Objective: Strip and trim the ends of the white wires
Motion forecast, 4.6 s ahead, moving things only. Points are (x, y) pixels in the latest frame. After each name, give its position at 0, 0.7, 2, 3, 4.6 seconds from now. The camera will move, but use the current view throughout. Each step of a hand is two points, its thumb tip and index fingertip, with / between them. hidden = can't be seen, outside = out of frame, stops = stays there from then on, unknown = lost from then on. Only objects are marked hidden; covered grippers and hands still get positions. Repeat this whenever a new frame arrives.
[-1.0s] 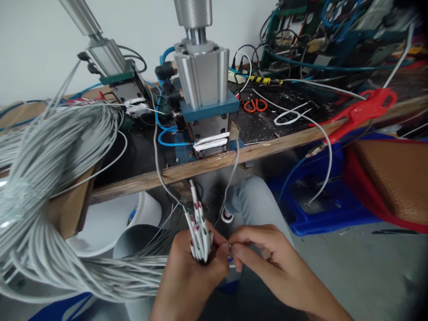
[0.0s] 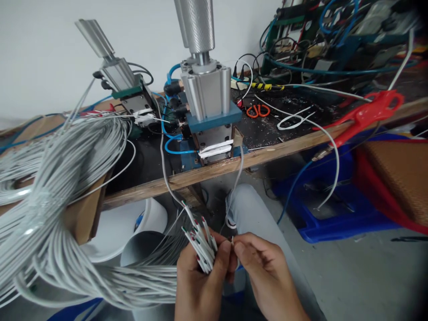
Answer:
bundle of white wires: (204, 248) (205, 250) (197, 237) (175, 201) (140, 195)
left hand: (234, 238)/(231, 255) (235, 238)/(231, 251) (235, 231)/(227, 248) (203, 188)/(199, 191) (181, 136)/(178, 161)
right hand: (235, 239)/(224, 255) (233, 240)/(222, 254) (229, 251)/(222, 266) (225, 212)/(208, 207) (216, 160)/(204, 158)

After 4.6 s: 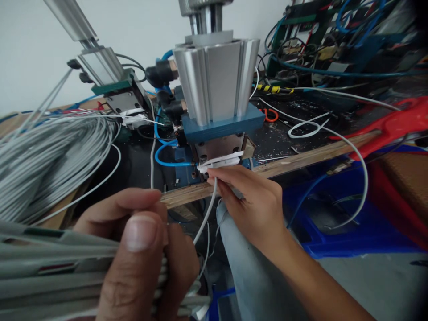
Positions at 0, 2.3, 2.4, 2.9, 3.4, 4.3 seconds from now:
bundle of white wires: (80, 272) (178, 286) (179, 285) (199, 296) (190, 289) (201, 304)
right hand: (222, 178)/(205, 175) (260, 271)/(227, 260) (270, 272)/(237, 260) (242, 291)/(231, 306) (250, 300)/(241, 312) (243, 318)/outside

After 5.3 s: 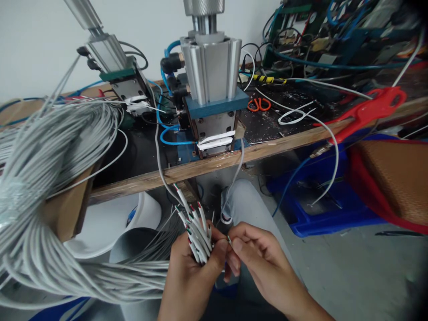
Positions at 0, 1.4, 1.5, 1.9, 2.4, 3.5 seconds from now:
bundle of white wires: (199, 236) (205, 241) (207, 239) (196, 223) (141, 184) (171, 177)
left hand: (231, 234)/(230, 251) (232, 234)/(229, 240) (232, 231)/(231, 237) (223, 220)/(220, 225) (190, 165)/(189, 175) (210, 169)/(206, 179)
right hand: (233, 239)/(229, 253) (236, 230)/(235, 254) (234, 231)/(232, 253) (239, 241)/(223, 239) (221, 163)/(211, 160) (220, 196)/(203, 185)

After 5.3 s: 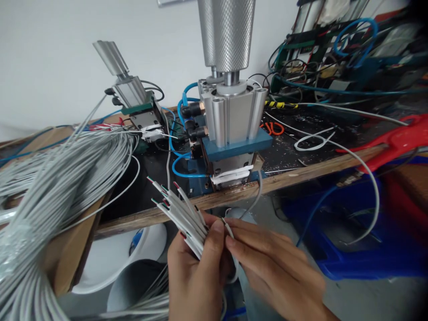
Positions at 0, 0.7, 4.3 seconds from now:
bundle of white wires: (189, 223) (157, 223) (203, 284)
left hand: (231, 216)/(222, 229) (210, 204)/(206, 213) (253, 284)/(234, 269)
right hand: (239, 253)/(222, 242) (241, 203)/(230, 200) unknown

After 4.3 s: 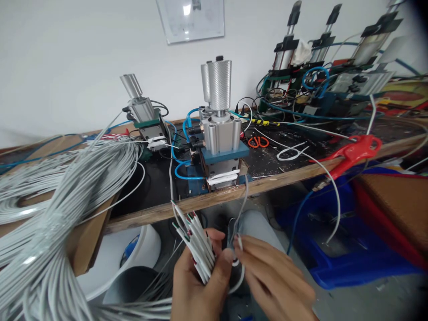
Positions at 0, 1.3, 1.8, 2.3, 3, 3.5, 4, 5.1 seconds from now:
bundle of white wires: (201, 251) (196, 269) (192, 291) outside (206, 307) (213, 269) (199, 233) (194, 243)
left hand: (234, 243)/(224, 245) (228, 261)/(229, 268) (236, 278)/(233, 286) outside (236, 298)/outside (243, 264)/(241, 280) (230, 227)/(219, 228) (219, 234)/(211, 225)

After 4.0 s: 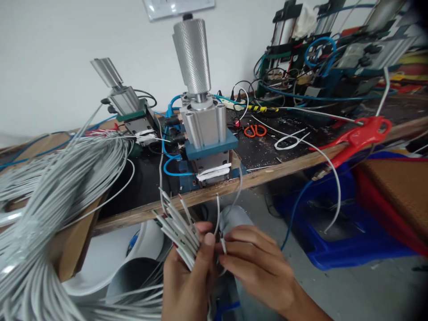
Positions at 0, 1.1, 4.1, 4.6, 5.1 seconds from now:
bundle of white wires: (184, 236) (180, 247) (201, 283) (210, 298) (183, 307)
left hand: (217, 230)/(208, 228) (208, 234)/(202, 223) unknown

